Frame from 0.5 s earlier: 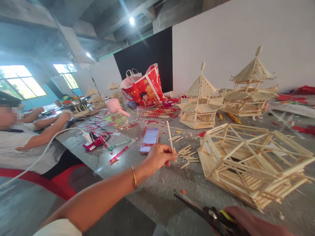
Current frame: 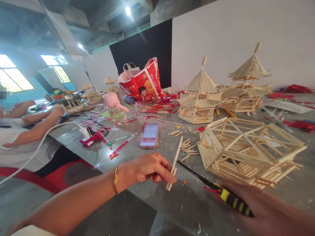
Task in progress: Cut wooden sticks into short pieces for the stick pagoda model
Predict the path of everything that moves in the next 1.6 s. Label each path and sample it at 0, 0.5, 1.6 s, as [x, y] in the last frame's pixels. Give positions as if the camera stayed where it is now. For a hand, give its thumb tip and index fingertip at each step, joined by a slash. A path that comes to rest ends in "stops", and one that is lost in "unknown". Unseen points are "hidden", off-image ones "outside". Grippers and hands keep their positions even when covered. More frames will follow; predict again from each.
scissors with yellow and black handles: [215, 188] [212, 188] [205, 175]
pair of thin wooden sticks: [175, 163] [178, 161] [178, 151]
left hand: [175, 182]/[172, 181] [179, 181]/[169, 178] [175, 165]/[171, 168]
right hand: [226, 208]/[214, 183] [220, 206]/[212, 185] [207, 188]/[199, 181]

